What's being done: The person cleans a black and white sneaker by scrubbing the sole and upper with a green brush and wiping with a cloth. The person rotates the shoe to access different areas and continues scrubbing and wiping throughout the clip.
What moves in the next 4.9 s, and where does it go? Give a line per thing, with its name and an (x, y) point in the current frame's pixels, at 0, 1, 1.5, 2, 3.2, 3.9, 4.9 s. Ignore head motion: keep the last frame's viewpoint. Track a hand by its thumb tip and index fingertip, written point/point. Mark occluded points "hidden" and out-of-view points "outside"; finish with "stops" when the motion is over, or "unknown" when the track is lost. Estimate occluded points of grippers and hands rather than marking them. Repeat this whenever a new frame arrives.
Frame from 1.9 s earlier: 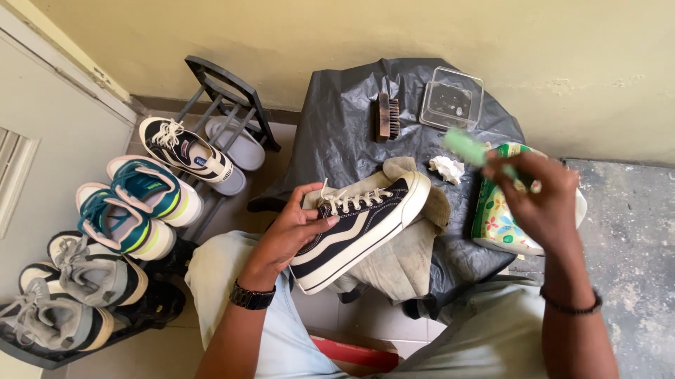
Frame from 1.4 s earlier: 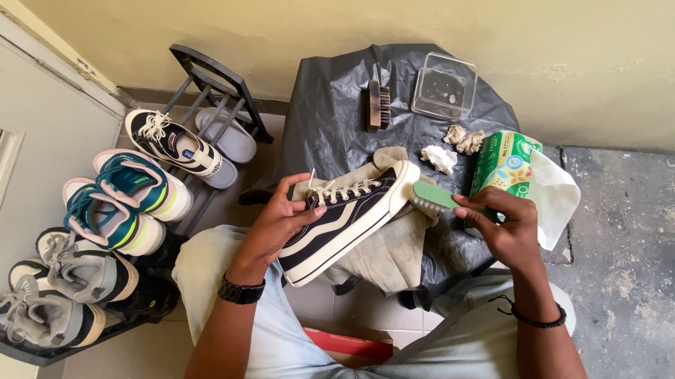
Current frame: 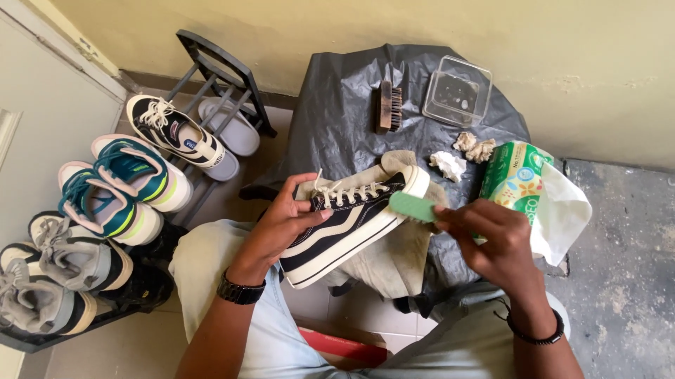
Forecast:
green scrubbing brush: (436, 215) (442, 196) (445, 197) (455, 191) (456, 176) (448, 175) (472, 174)
right hand: (447, 212)/(444, 222) (448, 202)/(439, 218) (458, 209)/(451, 224) (461, 203)/(455, 217) (457, 180)/(460, 185) (447, 178)/(452, 179) (465, 178)/(468, 178)

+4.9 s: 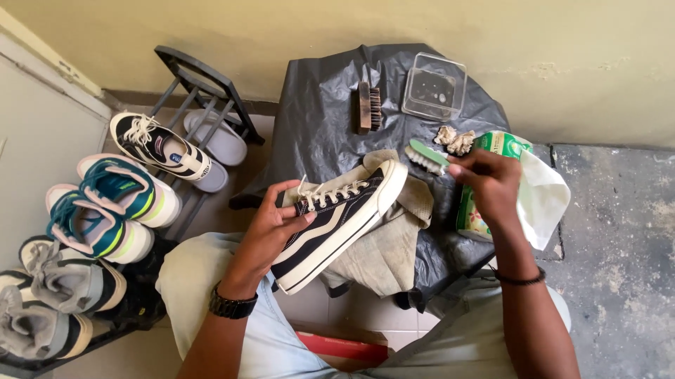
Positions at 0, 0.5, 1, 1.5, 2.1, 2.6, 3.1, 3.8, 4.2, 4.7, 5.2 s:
green scrubbing brush: (448, 165) (427, 169) (433, 182) (425, 173) (428, 170) (429, 183) (431, 172) (430, 175) (436, 183) (428, 169) (432, 176)
left hand: (312, 217)/(298, 182) (312, 215)/(296, 181) (314, 216)/(298, 181) (313, 217)/(297, 183) (312, 214)/(298, 183) (313, 216)/(302, 193) (365, 236)/(362, 192) (360, 228)/(355, 190) stops
right hand: (442, 170)/(446, 170) (424, 173)/(428, 174) (431, 178)/(437, 176) (428, 174)/(430, 177) (424, 172)/(428, 176) (421, 183)/(427, 183) (423, 175)/(430, 176) (423, 177)/(428, 179) (426, 181)/(433, 181) (428, 172)/(432, 173) (423, 179)/(431, 180)

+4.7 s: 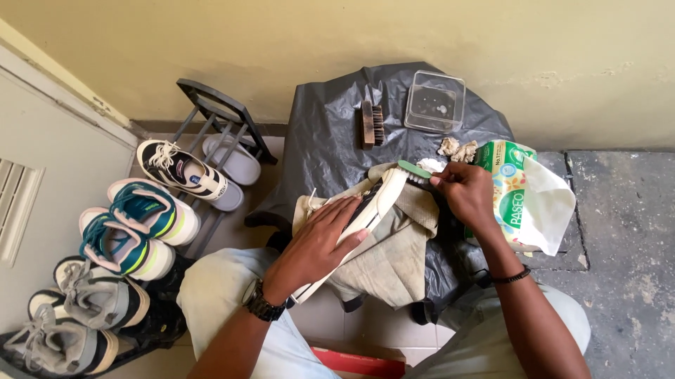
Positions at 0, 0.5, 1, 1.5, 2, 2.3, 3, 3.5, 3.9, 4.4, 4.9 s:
green scrubbing brush: (431, 178) (434, 184) (437, 176) (433, 177) (421, 210) (435, 183) (429, 195) (429, 193) (416, 208) (413, 221) (442, 178)
left hand: (363, 236)/(360, 200) (363, 236)/(360, 201) (363, 235)/(359, 201) (363, 235)/(359, 201) (364, 235)/(360, 201) (364, 235)/(359, 201) (372, 260)/(359, 198) stops
right hand: (431, 181)/(436, 182) (425, 187)/(433, 188) (431, 180)/(435, 179) (432, 182)/(437, 184) (417, 214)/(426, 210) (428, 188)/(436, 185) (426, 205)/(431, 209) (430, 194)/(432, 203) (433, 215)/(427, 226) (413, 219)/(422, 229) (436, 181)/(442, 180)

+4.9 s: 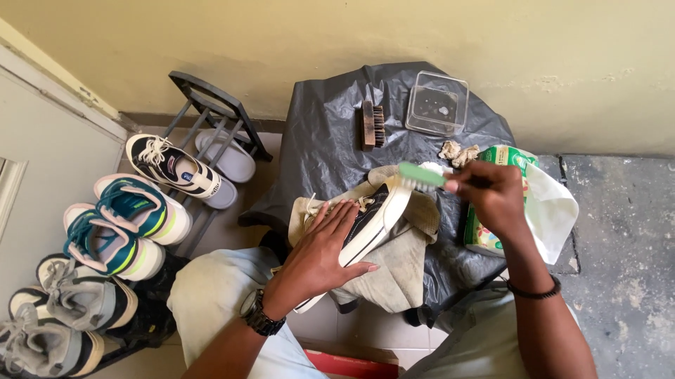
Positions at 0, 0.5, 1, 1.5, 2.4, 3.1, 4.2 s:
black and white sneaker: (352, 234) (354, 234) (355, 234) (356, 232) (356, 232) (348, 246) (363, 260)
green scrubbing brush: (445, 183) (445, 168) (463, 141) (459, 109) (469, 103) (476, 122) (492, 152)
left hand: (374, 270)/(358, 206) (374, 270)/(359, 207) (374, 269)/(359, 205) (378, 267)/(358, 202) (375, 265)/(359, 202) (319, 234)/(302, 223) (336, 285)/(335, 280)
right hand: (439, 187)/(445, 186) (443, 175)/(449, 174) (457, 151)/(464, 143) (464, 122)/(458, 107) (481, 112)/(475, 103) (487, 138)/(483, 123) (489, 173)/(500, 159)

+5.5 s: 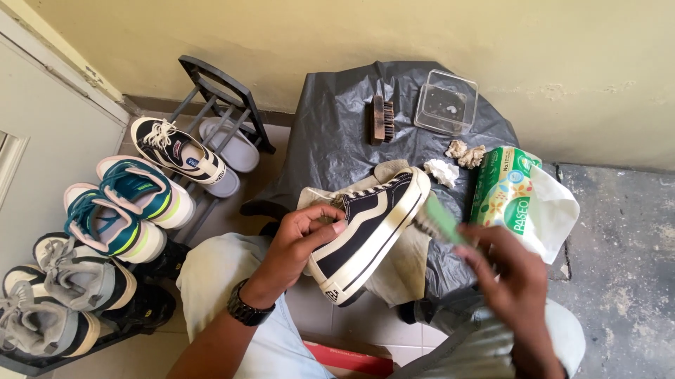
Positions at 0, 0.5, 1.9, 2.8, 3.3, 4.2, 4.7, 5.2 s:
green scrubbing brush: (457, 236) (398, 281) (424, 238) (441, 216) (423, 245) (443, 211) (396, 279) (386, 287)
right hand: (454, 257)/(459, 241) (395, 283)/(407, 297) (427, 250)/(428, 264) (438, 228)/(439, 237) (421, 256)/(425, 275) (439, 224)/(440, 234) (387, 295)/(388, 301) (380, 298)/(384, 317)

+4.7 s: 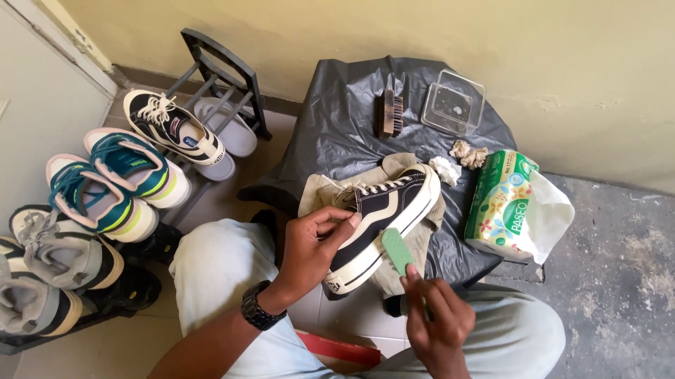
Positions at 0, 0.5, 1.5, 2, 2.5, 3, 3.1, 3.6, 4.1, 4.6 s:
green scrubbing brush: (408, 271) (400, 278) (394, 297) (454, 183) (398, 278) (441, 228) (452, 208) (442, 229) (369, 319) (453, 196)
right hand: (399, 286)/(399, 292) (394, 289)/(397, 307) (398, 297)/(392, 308) (452, 193)/(453, 194) (397, 288)/(398, 293) (442, 234)/(441, 247) (449, 217)/(449, 223) (438, 234)/(437, 243) (373, 320)/(369, 322) (451, 201)/(451, 207)

